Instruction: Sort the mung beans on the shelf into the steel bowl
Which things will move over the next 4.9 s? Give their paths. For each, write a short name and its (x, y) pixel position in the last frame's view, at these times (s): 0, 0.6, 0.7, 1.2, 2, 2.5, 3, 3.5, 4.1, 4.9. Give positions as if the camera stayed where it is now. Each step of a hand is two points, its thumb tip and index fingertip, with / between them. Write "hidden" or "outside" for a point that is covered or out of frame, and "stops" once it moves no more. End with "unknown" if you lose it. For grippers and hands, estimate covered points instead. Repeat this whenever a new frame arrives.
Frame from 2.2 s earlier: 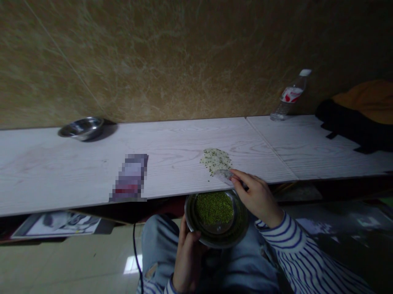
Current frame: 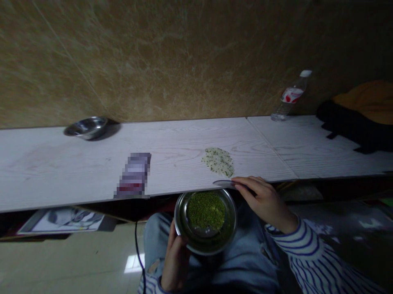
steel bowl of mung beans: (206, 221) (218, 221) (217, 223) (221, 223) (225, 224) (226, 222) (228, 223) (231, 224) stops
clear plastic scraper: (225, 184) (244, 177) (245, 177) (252, 174) (233, 172) (223, 163) (232, 156) (240, 162) (240, 166) (243, 171)
left hand: (189, 232)/(183, 210) (199, 231)/(193, 210) (197, 232)/(191, 209) (198, 227)/(197, 208) (202, 227)/(199, 208) (203, 226)/(199, 207) (205, 227)/(202, 209) (208, 228)/(204, 208) stops
right hand: (238, 186)/(231, 180) (257, 183)/(251, 174) (259, 183)/(253, 174) (265, 178)/(260, 172) (243, 170)/(236, 169) (231, 159)/(225, 158) (242, 155)/(236, 154) (248, 161)/(241, 160) (249, 167)/(243, 165) (255, 173)/(248, 168)

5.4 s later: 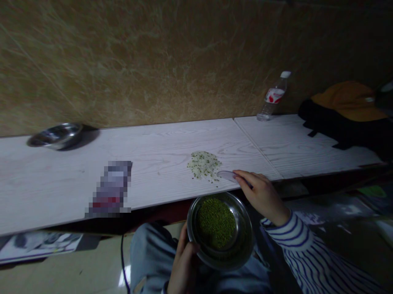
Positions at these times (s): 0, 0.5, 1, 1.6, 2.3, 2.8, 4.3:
clear plastic scraper: (228, 176) (226, 180) (230, 187) (228, 180) (226, 186) (229, 176) (227, 180)
right hand: (238, 178)/(231, 173) (238, 184)/(231, 177) (243, 189)/(236, 182) (241, 183)/(234, 177) (239, 189)/(231, 182) (241, 179)/(235, 172) (239, 181)/(233, 175)

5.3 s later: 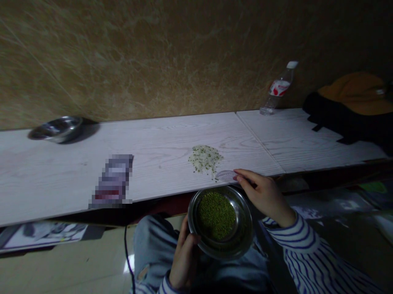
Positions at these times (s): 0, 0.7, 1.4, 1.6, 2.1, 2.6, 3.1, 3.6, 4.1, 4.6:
steel bowl of mung beans: (220, 222) (219, 222) (218, 223) (219, 223) (219, 222) (218, 222) (216, 222) (217, 222) (216, 219) (209, 219)
clear plastic scraper: (227, 176) (221, 173) (226, 164) (225, 166) (224, 170) (223, 171) (217, 171) (220, 170) (221, 174) (211, 177)
left hand: (198, 233)/(193, 210) (197, 231)/(192, 210) (196, 233)/(190, 210) (196, 232)/(192, 210) (196, 231)/(192, 210) (196, 233)/(192, 210) (194, 232)/(190, 210) (195, 232)/(189, 210) (194, 230)/(188, 207) (187, 229)/(179, 208)
right hand: (239, 177)/(232, 171) (233, 173)/(226, 167) (236, 165)/(230, 159) (236, 167)/(229, 161) (234, 169)/(227, 163) (234, 171)/(227, 166) (229, 171)/(221, 167) (231, 170)/(224, 166) (232, 176)/(225, 170) (223, 180)/(215, 174)

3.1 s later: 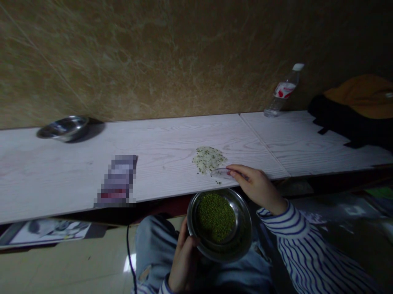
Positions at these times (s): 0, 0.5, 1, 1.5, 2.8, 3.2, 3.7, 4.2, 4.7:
steel bowl of mung beans: (219, 225) (220, 224) (220, 222) (213, 221) (208, 222) stops
clear plastic scraper: (222, 173) (224, 172) (226, 176) (215, 178) (209, 177) (215, 175) (214, 175) (213, 176) (210, 174)
left hand: (198, 234)/(193, 212) (198, 234)/(192, 211) (198, 232)/(191, 209) (190, 231)/(182, 209) (187, 232)/(180, 209) stops
right hand: (233, 173)/(225, 169) (235, 172)/(228, 167) (237, 178)/(230, 172) (227, 182)/(219, 175) (221, 178)/(213, 171) (224, 176)/(218, 170) (223, 175)/(217, 168) (222, 177)/(216, 170) (219, 174)/(213, 168)

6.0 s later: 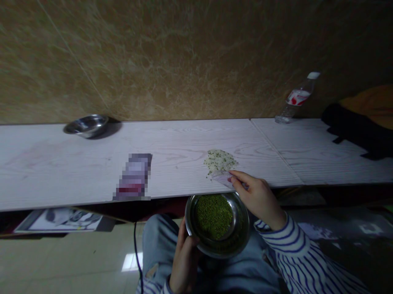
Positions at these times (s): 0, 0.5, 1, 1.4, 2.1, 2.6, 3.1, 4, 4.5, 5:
clear plastic scraper: (222, 177) (226, 179) (222, 178) (216, 177) (224, 173) (221, 174) (220, 172) (218, 171) (217, 173) (223, 169)
right hand: (234, 179)/(227, 172) (235, 179)/(229, 172) (233, 180)/(226, 173) (227, 178)/(220, 171) (234, 175)/(228, 168) (230, 176)/(224, 169) (229, 174)/(224, 167) (229, 172)/(221, 166) (228, 174)/(220, 168) (234, 171)/(227, 164)

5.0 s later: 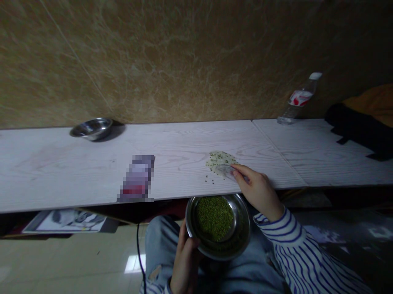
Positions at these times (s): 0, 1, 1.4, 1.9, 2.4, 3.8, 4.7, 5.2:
steel bowl of mung beans: (218, 225) (219, 226) (218, 227) (216, 225) (208, 223) (225, 242) (222, 234) (220, 232)
clear plastic scraper: (225, 171) (233, 179) (227, 177) (217, 177) (209, 176) (238, 198) (251, 192) (260, 184)
left hand: (197, 235)/(189, 212) (198, 235)/(190, 213) (199, 236)/(191, 212) (196, 236)/(187, 212) (188, 232)/(180, 209) (203, 254)/(195, 228) (201, 242)/(196, 219) (200, 239)/(195, 218)
right hand: (236, 172)/(230, 165) (245, 181)/(238, 175) (238, 180)/(231, 173) (228, 178)/(222, 171) (220, 176)/(212, 172) (256, 203)/(244, 195) (270, 198)/(260, 187) (272, 192)/(267, 182)

